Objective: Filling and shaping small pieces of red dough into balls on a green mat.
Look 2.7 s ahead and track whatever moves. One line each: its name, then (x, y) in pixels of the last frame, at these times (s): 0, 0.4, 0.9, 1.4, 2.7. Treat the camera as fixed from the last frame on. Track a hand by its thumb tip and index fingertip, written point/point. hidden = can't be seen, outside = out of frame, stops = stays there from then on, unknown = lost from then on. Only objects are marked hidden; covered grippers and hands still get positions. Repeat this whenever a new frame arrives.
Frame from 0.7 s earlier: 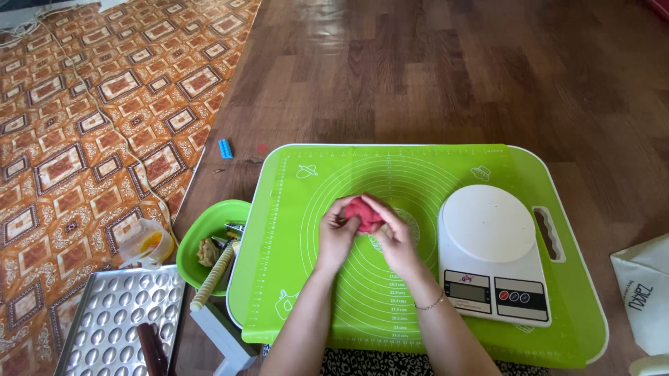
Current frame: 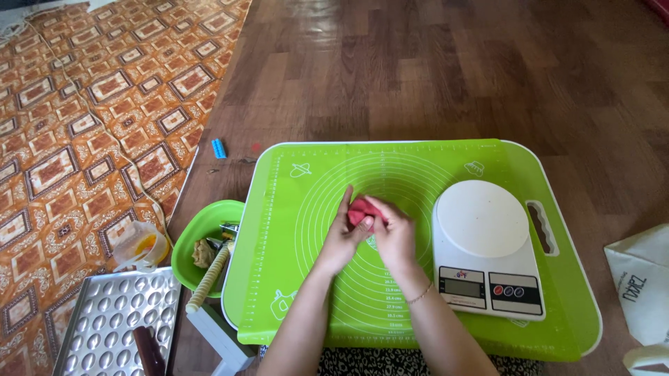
red dough piece: (363, 212) (347, 214) (362, 218) (359, 216) (345, 217)
left hand: (369, 223)/(358, 191) (344, 217)/(351, 196) (359, 227)/(366, 202) (360, 215)/(359, 194) (346, 224)/(351, 210)
right hand: (376, 215)/(366, 195) (367, 227)/(354, 193) (367, 223)/(362, 198) (369, 221)/(359, 193) (357, 231)/(368, 184)

